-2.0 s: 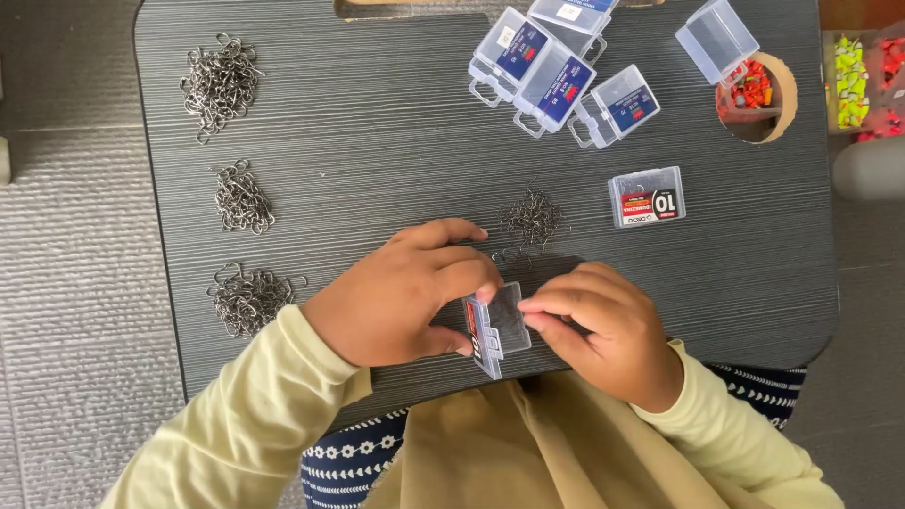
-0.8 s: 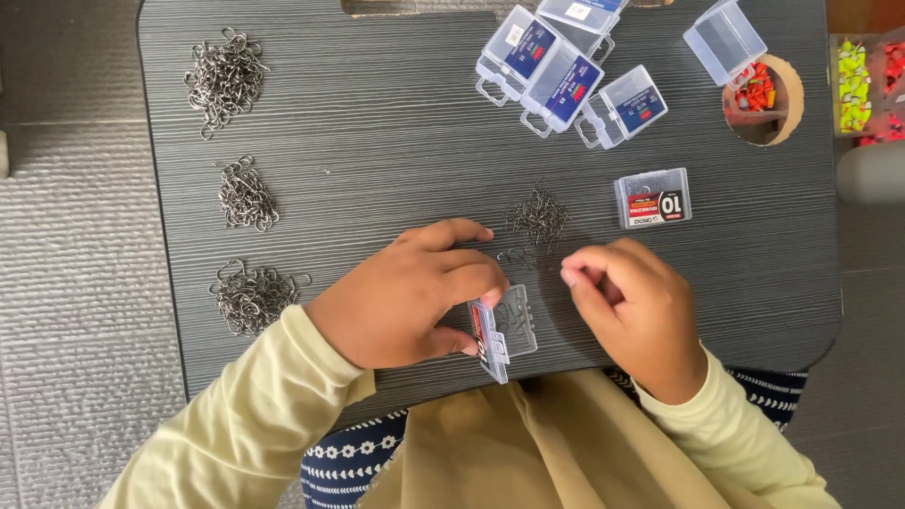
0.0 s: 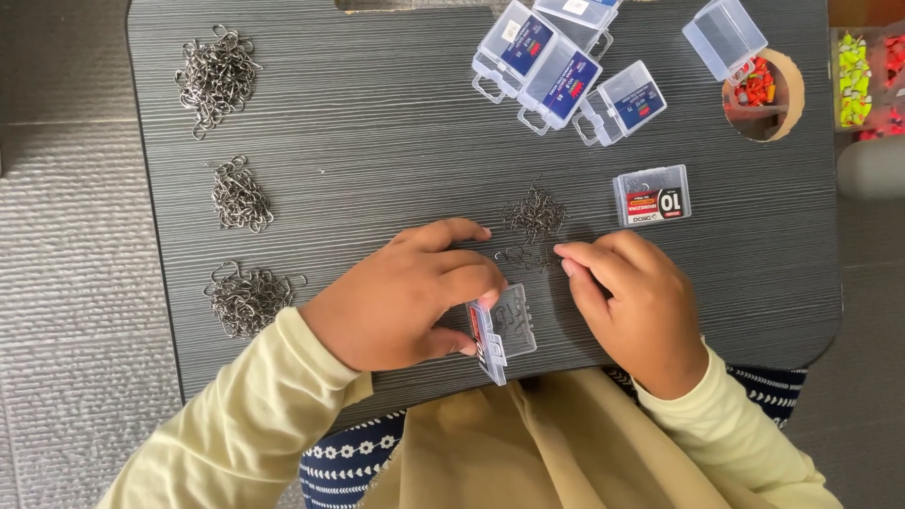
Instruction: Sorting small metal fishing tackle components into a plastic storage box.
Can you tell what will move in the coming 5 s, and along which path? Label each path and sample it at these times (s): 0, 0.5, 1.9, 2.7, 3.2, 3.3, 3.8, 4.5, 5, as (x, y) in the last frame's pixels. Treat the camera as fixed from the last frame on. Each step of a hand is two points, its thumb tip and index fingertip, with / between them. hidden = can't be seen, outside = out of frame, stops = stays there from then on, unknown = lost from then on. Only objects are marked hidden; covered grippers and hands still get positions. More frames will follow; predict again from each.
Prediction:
small dark fishing hook: hidden hidden hidden hidden hidden hidden hidden (541, 264) (528, 291)
right hand: (573, 259)/(563, 247) (576, 262)/(570, 260) (572, 264)/(568, 262) (548, 265)/(559, 252) (559, 267)/(558, 266) (562, 266)/(561, 267) (563, 281)/(550, 274) (552, 265)/(553, 261) (545, 290)/(537, 290)

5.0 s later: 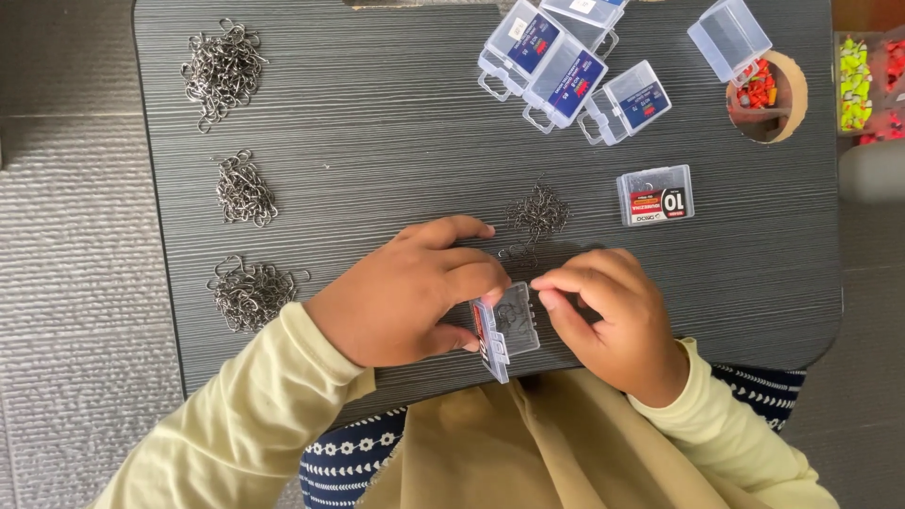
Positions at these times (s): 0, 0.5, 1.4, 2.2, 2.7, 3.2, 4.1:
small dark fishing hook: hidden (543, 266) (546, 264) (533, 309) hidden hidden hidden
left hand: (471, 343)/(490, 305) (471, 341)/(487, 307) (471, 343)/(486, 306) (472, 344)/(489, 305) (472, 343)/(489, 305) (472, 344)/(487, 306) (476, 367)/(488, 304)
right hand: (549, 287)/(541, 287) (578, 266)/(564, 262) (563, 268)/(561, 262) (549, 305)/(536, 302) (546, 267)/(551, 269) (564, 275)/(564, 279) (549, 261)/(551, 263)

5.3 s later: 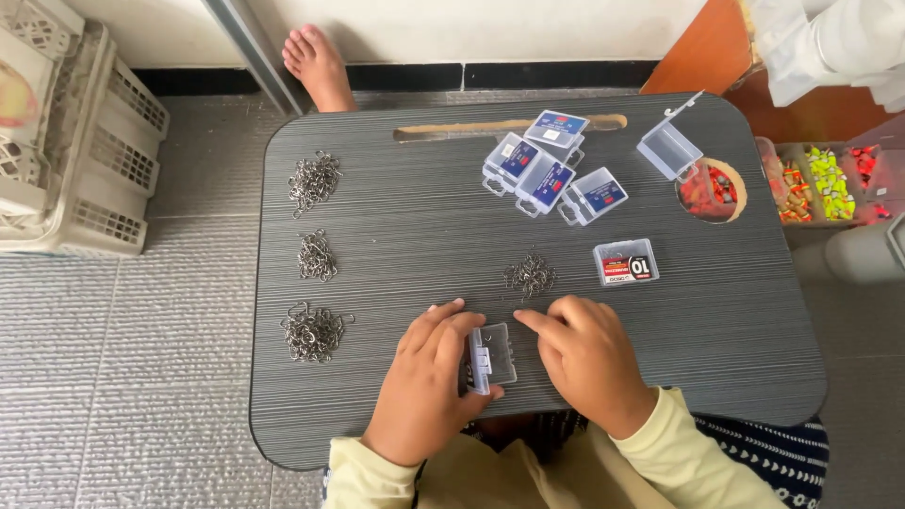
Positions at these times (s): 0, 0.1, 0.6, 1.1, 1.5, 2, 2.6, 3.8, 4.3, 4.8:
small dark fishing hook: hidden hidden (526, 307) (522, 329) hidden hidden hidden hidden hidden hidden
left hand: (498, 392)/(480, 324) (507, 389)/(485, 322) (515, 382)/(479, 318) stops
right hand: (548, 329)/(519, 316) (547, 321)/(533, 311) (534, 310)/(532, 307) (534, 331)/(527, 329) (532, 308)/(529, 306) (542, 301)/(543, 307) (542, 302)/(542, 310) stops

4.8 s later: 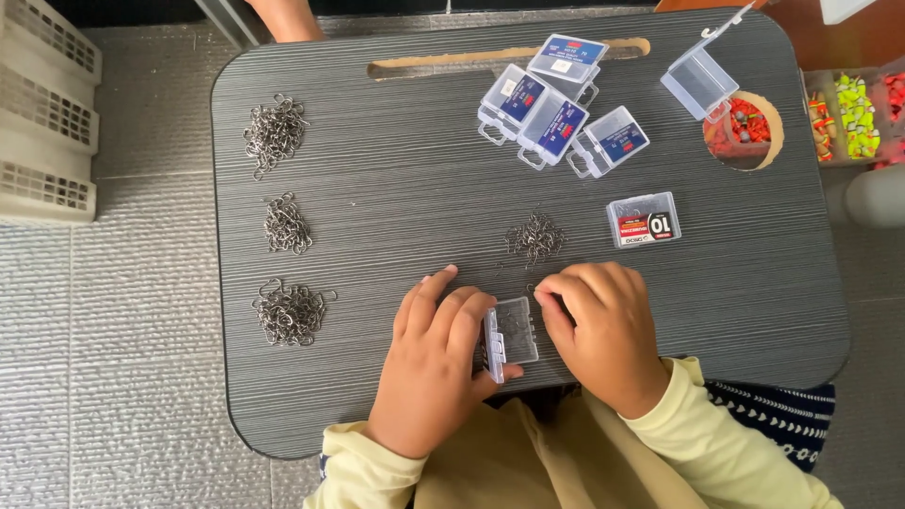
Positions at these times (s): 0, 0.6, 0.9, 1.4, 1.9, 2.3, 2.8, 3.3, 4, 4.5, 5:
clear hinged box with red and black label: (509, 334) (508, 334) (498, 323) (496, 322) (493, 324) (495, 324) stops
small dark fishing hook: hidden hidden (529, 297) (517, 315) hidden hidden hidden hidden hidden hidden hidden
left hand: (525, 368)/(486, 305) (524, 371)/(486, 303) (517, 351)/(474, 286) (508, 350)/(472, 279) (506, 351)/(468, 289) (507, 351)/(469, 290) (510, 353)/(472, 292) stops
right hand: (546, 293)/(544, 294) (544, 296)/(541, 290) (537, 298)/(542, 301) (525, 310)/(528, 319) (494, 265)/(496, 269) (536, 266)/(535, 269) (566, 269)/(547, 254) (584, 294)/(554, 286) (579, 289)/(565, 278) (563, 292)/(564, 295) (567, 291)/(564, 296)

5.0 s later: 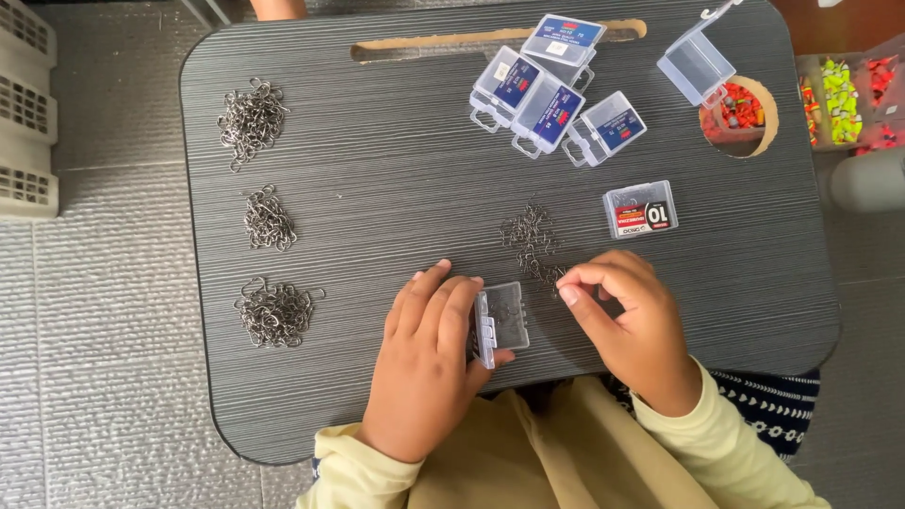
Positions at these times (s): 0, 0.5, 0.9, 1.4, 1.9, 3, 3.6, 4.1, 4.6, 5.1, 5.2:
small dark fishing hook: hidden hidden hidden (560, 281) (572, 261) hidden hidden hidden hidden hidden hidden
right hand: (566, 284)/(564, 289) (591, 270)/(577, 262) (563, 282)/(568, 277) (570, 280)/(570, 277) (585, 263)/(584, 260) (590, 280)/(588, 278) (582, 278)/(579, 274) (595, 265)/(587, 253) (577, 262)/(577, 257) (590, 268)/(587, 261) (593, 267)/(587, 259)

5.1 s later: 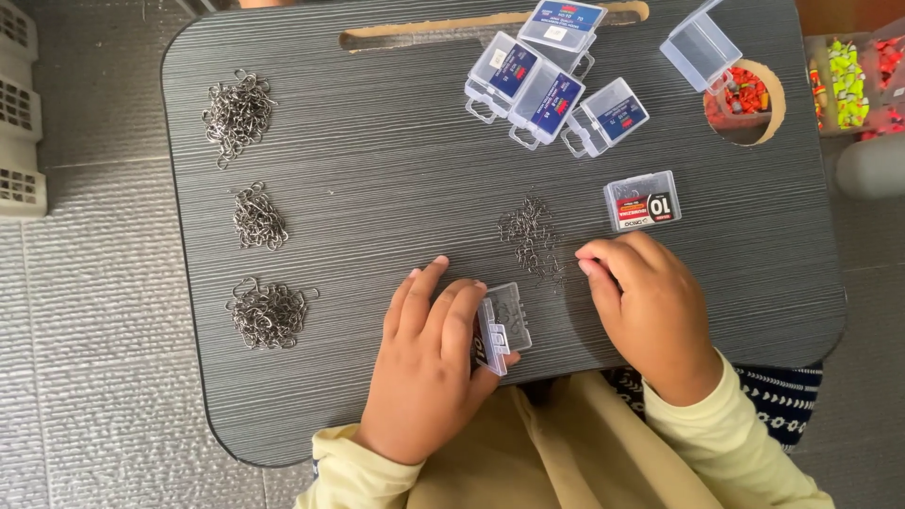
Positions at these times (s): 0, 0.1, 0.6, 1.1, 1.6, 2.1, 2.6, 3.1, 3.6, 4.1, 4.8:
small dark fishing hook: (575, 259) (576, 259) (556, 284) hidden hidden hidden hidden hidden hidden hidden hidden
right hand: (588, 261)/(585, 255) (591, 260)/(586, 252) (568, 276)/(564, 277) (572, 265)/(571, 260) (570, 269)/(571, 268) (581, 274)/(571, 264) (572, 282)/(567, 278) (585, 274)/(581, 267) (569, 283)/(572, 279) (592, 271)/(566, 261) (584, 260)/(579, 254)

